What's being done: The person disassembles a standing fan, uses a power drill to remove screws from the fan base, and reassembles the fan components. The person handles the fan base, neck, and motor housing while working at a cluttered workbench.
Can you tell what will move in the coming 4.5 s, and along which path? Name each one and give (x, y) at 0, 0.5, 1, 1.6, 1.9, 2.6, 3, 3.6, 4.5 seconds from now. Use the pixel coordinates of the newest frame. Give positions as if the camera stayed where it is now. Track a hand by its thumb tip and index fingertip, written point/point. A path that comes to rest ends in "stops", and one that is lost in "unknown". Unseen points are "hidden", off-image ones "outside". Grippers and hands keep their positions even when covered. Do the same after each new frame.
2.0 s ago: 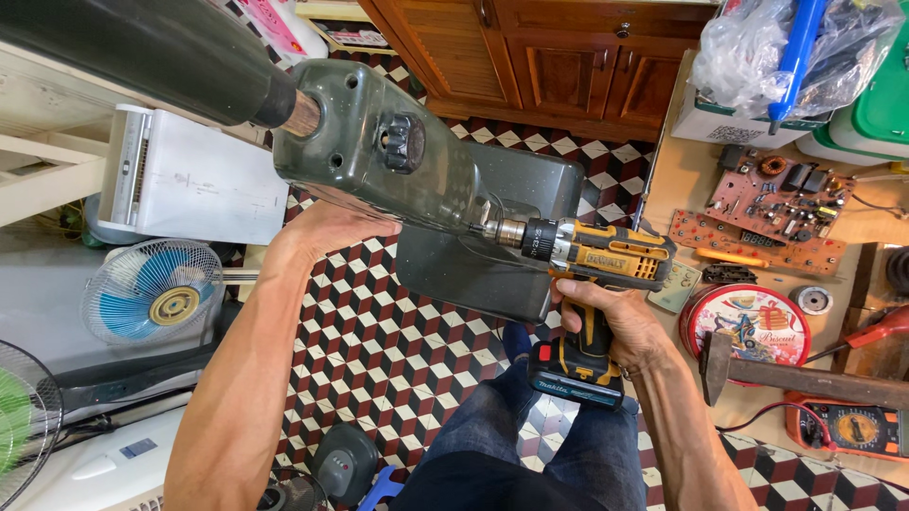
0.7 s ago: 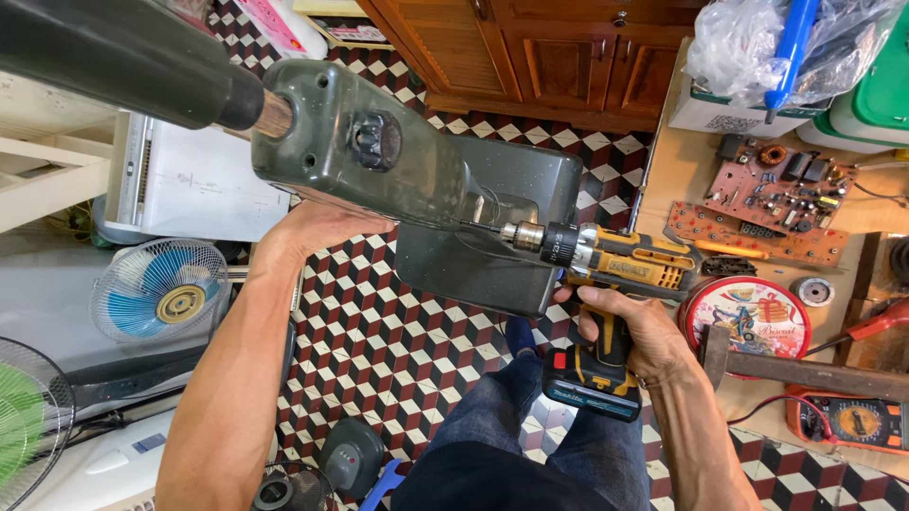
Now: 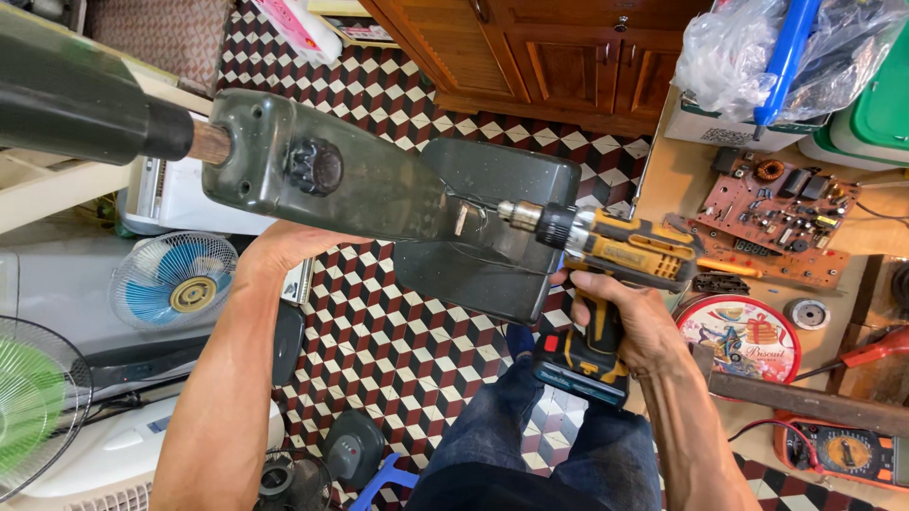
dark green standing fan body: (355, 182) (365, 169) (401, 164) (371, 174) (357, 175) (353, 182) stops
yellow and black cordless drill: (604, 277) (702, 286) (769, 322) (594, 270) (592, 264) (555, 231) stops
left hand: (317, 189)/(357, 172) (353, 223)/(362, 206) (381, 222)/(386, 209) (300, 170)/(328, 141) (300, 173)/(334, 150) (306, 174)/(338, 153) (306, 174)/(337, 153) (308, 173)/(340, 152) (316, 173)/(341, 155)
right hand: (581, 282)/(573, 271) (676, 284)/(656, 270) (744, 318)/(734, 289) (573, 268)/(563, 251) (571, 268)/(560, 255) (526, 236)/(517, 231) (522, 245)/(515, 235) (522, 236)/(523, 233) (519, 240)/(514, 230)

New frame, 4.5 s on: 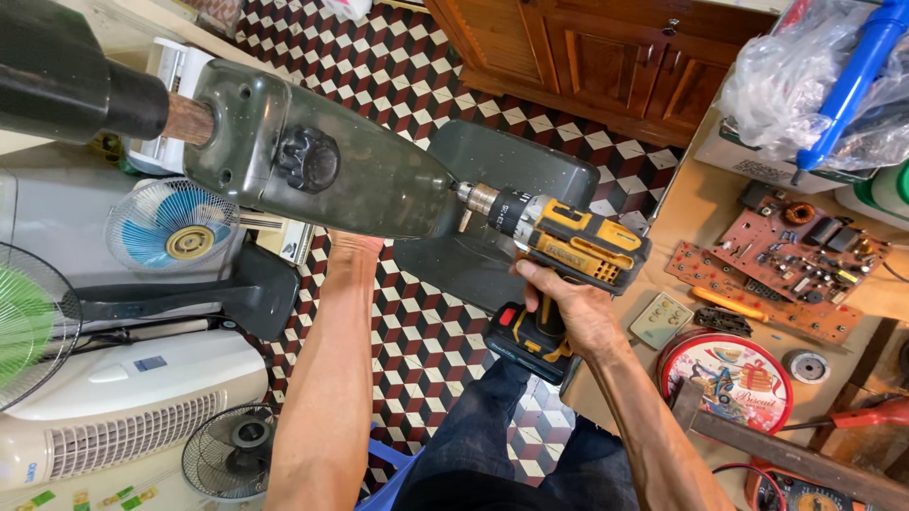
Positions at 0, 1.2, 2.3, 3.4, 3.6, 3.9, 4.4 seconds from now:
dark green standing fan body: (362, 177) (366, 181) (350, 175) (471, 214) stops
yellow and black cordless drill: (557, 263) (554, 269) (570, 259) outside outside outside outside
left hand: (330, 161)/(357, 145) (336, 161)/(358, 147) (350, 155)/(368, 140) unknown
right hand: (521, 268)/(519, 255) (525, 270)/(523, 260) (527, 261)/(526, 255) outside outside outside outside

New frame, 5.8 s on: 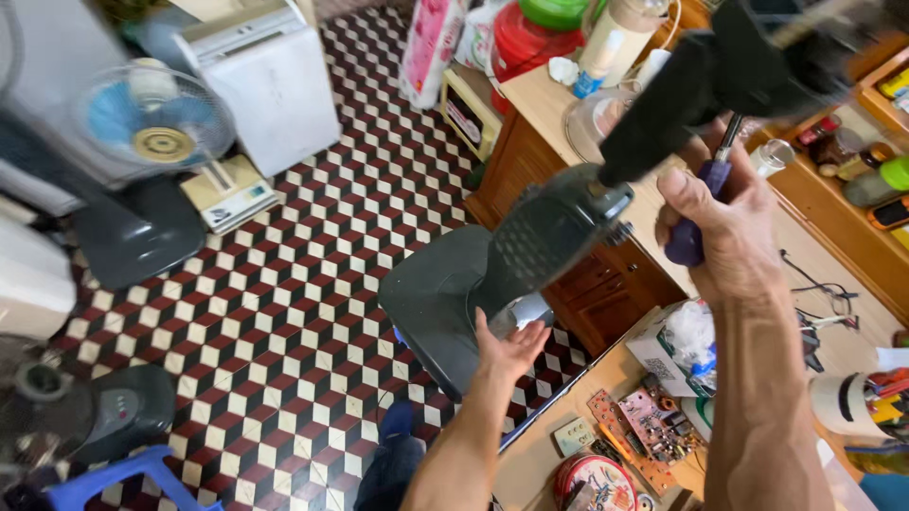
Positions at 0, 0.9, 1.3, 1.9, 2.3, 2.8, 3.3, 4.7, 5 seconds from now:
dark green standing fan body: (547, 241) (655, 321) (617, 393) (627, 415) (629, 425) (648, 438) (664, 450) (683, 461) (682, 457)
purple-handled screwdriver: (703, 199) outside outside outside outside outside outside outside hidden
left hand: (477, 311)/(519, 324) (527, 264)/(547, 275) (580, 294)/(578, 306) (623, 341)/(609, 346) (612, 354)/(600, 362) (650, 355)/(620, 361) (708, 442)/(731, 395) (700, 451)/(735, 418) (695, 448)/(735, 416)
right hand: (662, 183)/(681, 135) outside outside outside outside outside outside (813, 510)/outside (774, 464)/(792, 464)

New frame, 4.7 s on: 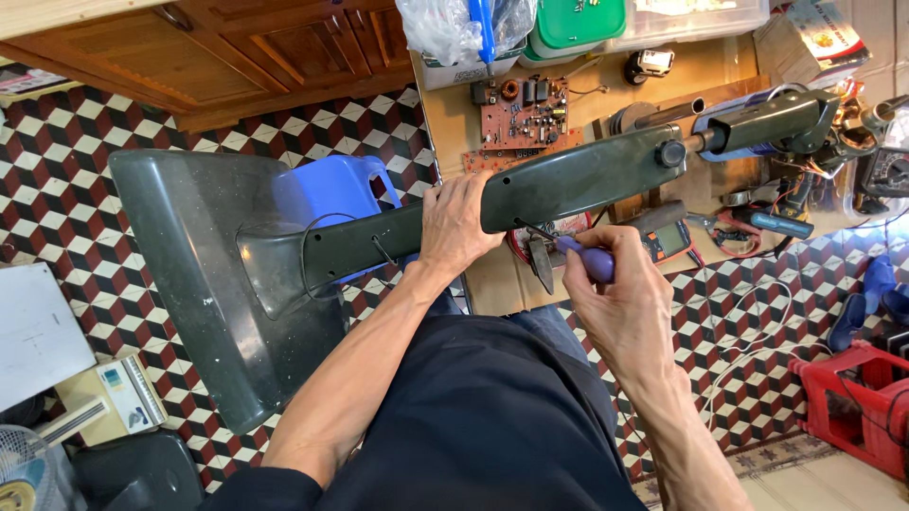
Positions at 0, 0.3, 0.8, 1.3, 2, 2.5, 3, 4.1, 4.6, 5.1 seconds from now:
dark green standing fan body: (533, 192) (527, 190) (531, 183) (529, 180) (519, 186) (510, 196) (480, 200) (480, 191) (563, 172) (539, 186)
purple-handled screwdriver: (582, 255) hidden hidden hidden hidden (545, 193) hidden hidden hidden (472, 185)
left hand: (503, 227)/(489, 172) (497, 231)/(487, 173) (489, 220)/(489, 163) (485, 221)/(487, 163) (495, 226)/(481, 170) (492, 222)/(479, 171) (490, 233)/(477, 178) (497, 225)/(482, 169) (501, 222)/(488, 170) (505, 184)/(490, 177)
right hand: (566, 256)/(587, 238) (510, 247)/(519, 232) (523, 253)/(517, 234) (522, 254)/(508, 224) (498, 235)/(500, 214) (535, 197)/(555, 169) (490, 184)/(516, 180) (494, 188)/(480, 139) (479, 210)/(503, 136) (669, 306)/(675, 294)

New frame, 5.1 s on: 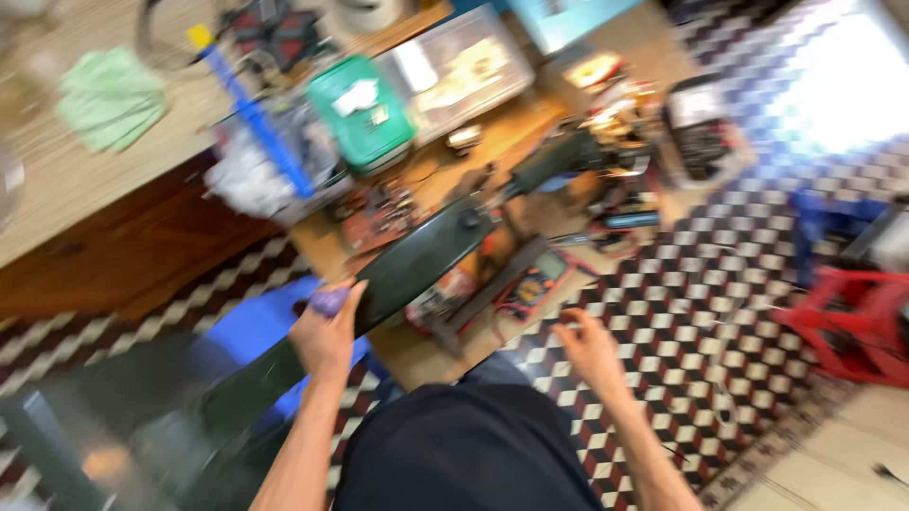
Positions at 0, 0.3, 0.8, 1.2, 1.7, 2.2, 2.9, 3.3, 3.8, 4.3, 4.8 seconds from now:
dark green standing fan body: (391, 277) (384, 282) (372, 278) (372, 275) (344, 306) (369, 308) (394, 287) (387, 284) (379, 287) (388, 270) (369, 267)
purple-handled screwdriver: (330, 299) (316, 306) (303, 309) (316, 298) (439, 264) (545, 357) (491, 265) hidden hidden hidden (454, 245)
left hand: (357, 288)/(346, 286) (344, 291)/(337, 286) (332, 286)/(324, 284) (337, 286)/(326, 282) (390, 329)/(381, 320) (384, 347)/(340, 285) (382, 331)/(359, 274) (383, 335)/(357, 273) (375, 338)/(350, 269) (391, 319)/(359, 260) (377, 306)/(345, 245)
right hand: (556, 328)/(564, 313) (528, 294)/(531, 279) (460, 228)/(457, 217) (462, 204)/(457, 198) (488, 293)/(476, 263) (560, 358)/(560, 360) (504, 276)/(508, 262) (462, 251)/(469, 221) (482, 259)/(495, 228) (541, 275)/(543, 265) (660, 192)/(657, 189)

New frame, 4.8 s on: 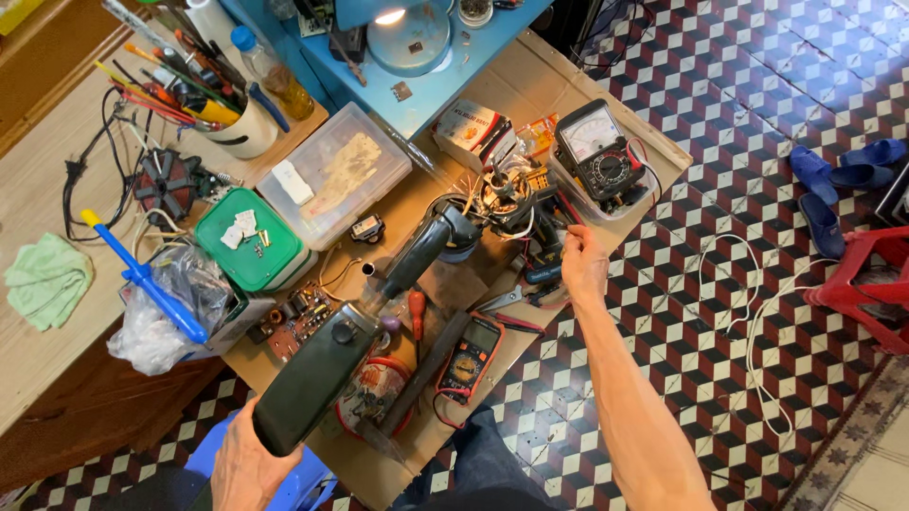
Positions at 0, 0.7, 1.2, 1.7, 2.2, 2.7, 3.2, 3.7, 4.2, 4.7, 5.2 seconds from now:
dark green standing fan body: (301, 395) (315, 417) (312, 427) (318, 425) (310, 410) (264, 422) stops
left hand: (300, 445)/(255, 394) (312, 456)/(260, 414) (310, 459)/(255, 417) (303, 463)/(264, 422) (310, 477)/(264, 427) outside outside outside outside (513, 419)/(512, 413) (523, 348)/(517, 344)
right hand: (569, 236)/(570, 230) (544, 231)/(548, 213) (536, 232)/(541, 218) (552, 239)/(556, 218) (467, 365)/(469, 340) outside/(510, 486) outside outside outside (633, 417)/(624, 395) (587, 271)/(578, 263)

